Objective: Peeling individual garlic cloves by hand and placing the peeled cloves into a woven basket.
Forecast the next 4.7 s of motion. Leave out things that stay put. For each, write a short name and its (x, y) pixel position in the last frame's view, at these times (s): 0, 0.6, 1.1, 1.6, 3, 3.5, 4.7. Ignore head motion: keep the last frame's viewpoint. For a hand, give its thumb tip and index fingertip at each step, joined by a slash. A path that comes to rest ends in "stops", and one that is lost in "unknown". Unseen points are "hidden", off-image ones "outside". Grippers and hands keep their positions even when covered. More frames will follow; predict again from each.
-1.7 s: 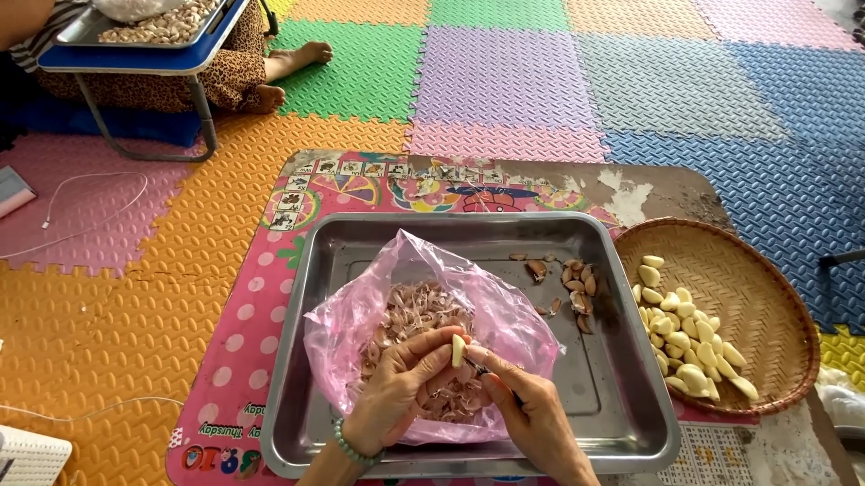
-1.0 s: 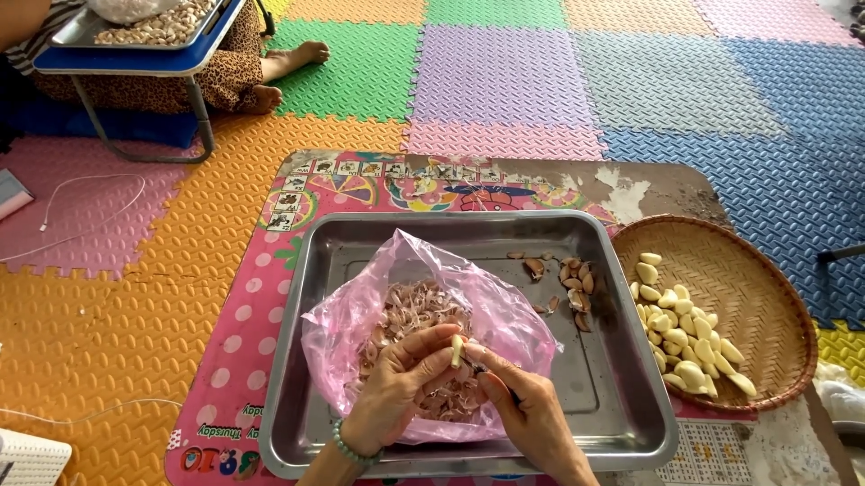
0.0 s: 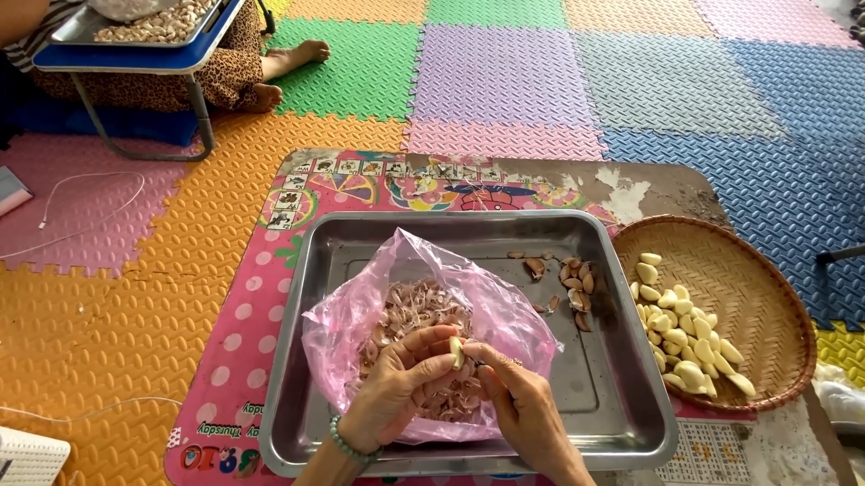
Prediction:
small black-handled knife: (480, 364) (491, 355) (495, 356) (486, 364) (570, 438) (562, 437) (563, 438)
left hand: (446, 361)/(455, 330) (440, 359)/(455, 327) (437, 357)/(454, 326) (435, 353)/(452, 333) (645, 327)/(644, 332) (566, 329)/(567, 331) (582, 317)/(582, 316)
right hand: (482, 378)/(469, 345) (496, 370)/(484, 337) (498, 371)/(490, 339) (488, 381)/(477, 342) (477, 398)/(470, 384) (476, 397)/(462, 381) (481, 411)/(477, 408)

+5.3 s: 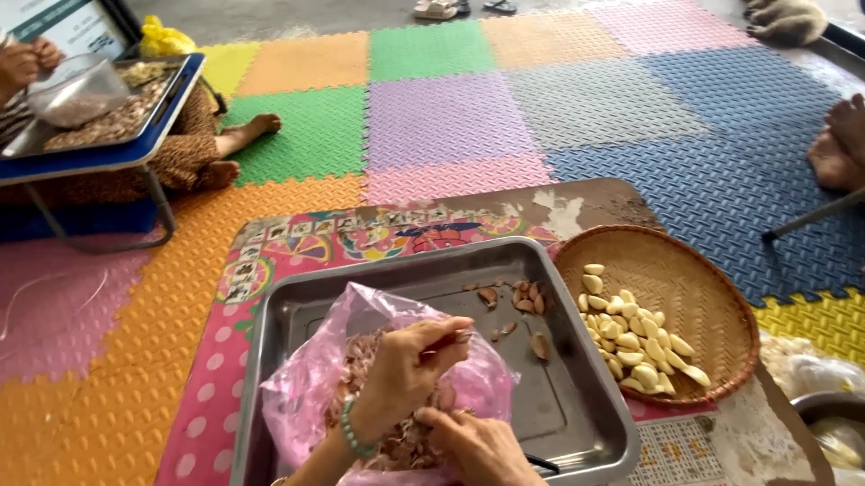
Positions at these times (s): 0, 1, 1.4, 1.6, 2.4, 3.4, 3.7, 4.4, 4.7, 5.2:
small black-handled knife: (538, 462) (431, 395) (428, 400) (428, 399) (422, 402) (424, 400) (425, 397) (416, 407) (417, 405) (420, 400)
small garlic clove: (466, 332) (403, 380) (400, 385) (400, 386) (396, 395) (403, 389) (401, 383) (397, 387) (396, 391) (395, 396)
left hand: (467, 353)/(470, 320) (401, 400)/(402, 377) (400, 407)/(396, 389) (399, 409)/(397, 390) (399, 411)/(396, 393) (400, 402)/(397, 385) (381, 390)/(403, 374) (383, 396)/(401, 377) (386, 411)/(398, 373) (400, 416)/(400, 386)
right hand: (443, 444)/(423, 410) (437, 411)/(420, 374) (431, 416)/(416, 379) (431, 415)/(416, 378) (427, 419)/(409, 385) (430, 410)/(411, 387) (432, 408)/(412, 379) (419, 420)/(401, 393) (420, 419)/(404, 390) (424, 415)/(407, 386)

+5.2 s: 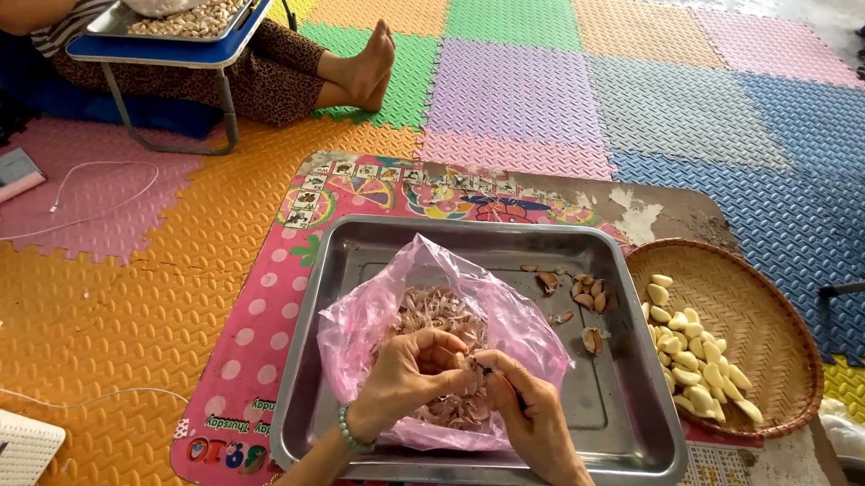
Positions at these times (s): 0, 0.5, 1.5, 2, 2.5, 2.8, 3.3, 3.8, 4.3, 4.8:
small black-handled knife: (488, 371) (493, 364) (528, 351) (515, 357) (487, 380) (493, 372) (504, 361) (495, 367) stops
small garlic clove: (465, 362) (456, 348) (461, 333) (464, 325) (477, 343) (473, 351) (477, 338) (473, 338) (474, 340) (470, 344)
left hand: (470, 382)/(469, 353) (444, 354)/(450, 332) (472, 357)/(474, 364) (463, 346)/(472, 319) (458, 351)/(474, 333) (461, 370)/(479, 334) (467, 343)/(480, 324) (474, 352)/(479, 326) (471, 352)/(477, 333) (461, 349)/(468, 329)
right hand: (488, 387)/(478, 355) (495, 380)/(487, 348) (528, 365)/(520, 337) (516, 372)/(509, 346) (490, 392)/(479, 351) (494, 389)/(485, 351) (509, 378)/(496, 343) (499, 384)/(487, 349) stops

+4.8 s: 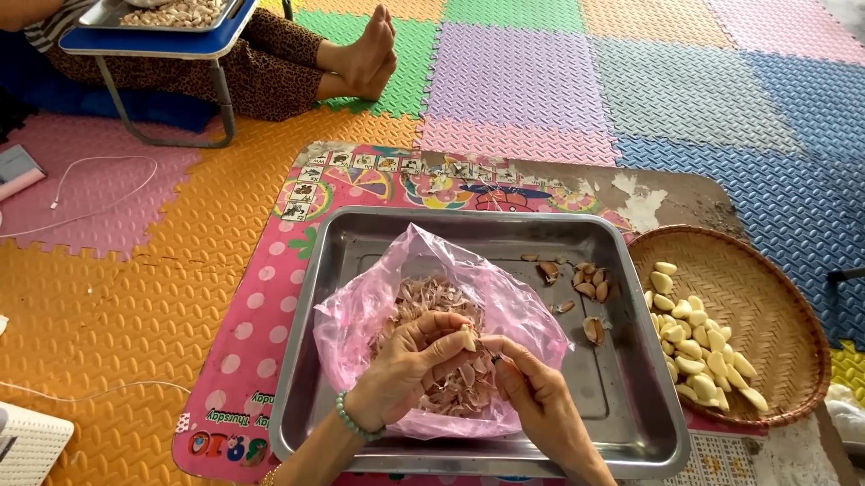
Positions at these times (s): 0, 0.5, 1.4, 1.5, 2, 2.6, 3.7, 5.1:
left hand: (458, 342)/(465, 323) (468, 350)/(463, 323) (448, 337)/(448, 318) (450, 336)/(448, 318) (457, 338)/(456, 318) (466, 345)/(466, 326) (461, 343)/(464, 324) (470, 358)/(467, 334)
right hand: (499, 375)/(484, 339) (497, 374)/(485, 338) (493, 376)/(480, 338) (492, 376)/(479, 336) (492, 376)/(481, 334) (498, 367)/(489, 331) (505, 362)/(497, 326) (501, 388)/(496, 353)

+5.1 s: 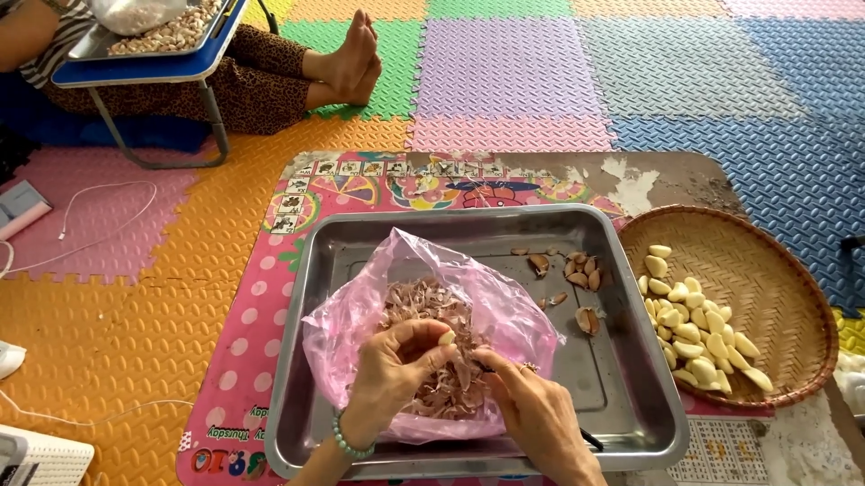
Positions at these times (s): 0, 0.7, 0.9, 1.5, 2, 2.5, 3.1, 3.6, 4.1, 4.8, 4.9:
small black-handled knife: (489, 370) (495, 367) (584, 438) (595, 437) (575, 443) (583, 440) (584, 441) (586, 443) (585, 443) (493, 359) (489, 358)
small garlic clove: (446, 337) (464, 347) (501, 341) (572, 331) (705, 333) hidden hidden hidden hidden hidden hidden
garlic clove with brown skin: hidden hidden hidden hidden hidden hidden hidden hidden (567, 304) (459, 332) (457, 336)
left hand: (454, 358)/(450, 335) (470, 365)/(466, 340) (504, 356)/(503, 333) (577, 344)/(584, 323) (698, 334)/(713, 328) (568, 254)/(592, 251) (575, 284)/(576, 285) (584, 294)/(586, 288) (561, 314)/(566, 300) (458, 343)/(460, 325) (459, 349)/(458, 329)
right hand: (490, 385)/(482, 351) (493, 385)/(487, 346) (486, 405)/(478, 381) (497, 406)/(487, 386) (486, 410)/(478, 406) (488, 404)/(474, 377) (487, 410)/(474, 382) (488, 409)/(473, 381) (489, 411)/(467, 374) (492, 375)/(479, 339) (491, 376)/(478, 341)

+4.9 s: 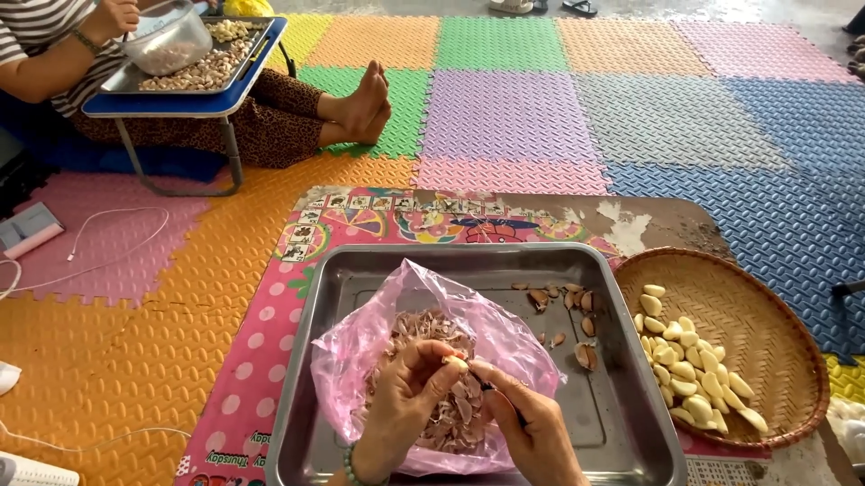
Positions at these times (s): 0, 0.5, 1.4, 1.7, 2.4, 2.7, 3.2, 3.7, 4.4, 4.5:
garlic clove with brown skin: (457, 363) (453, 371) (461, 376) (458, 368) (458, 371) (463, 373) (461, 370) (458, 378) (466, 383) (469, 384)
left hand: (458, 376)/(457, 357) (461, 386)/(451, 371) (468, 392)/(455, 381) (465, 388)/(457, 361) (459, 382)/(460, 370) (462, 386)/(460, 374) (459, 381)/(457, 364) (445, 371)/(453, 362) (452, 380)/(449, 362) (449, 377)/(447, 356)

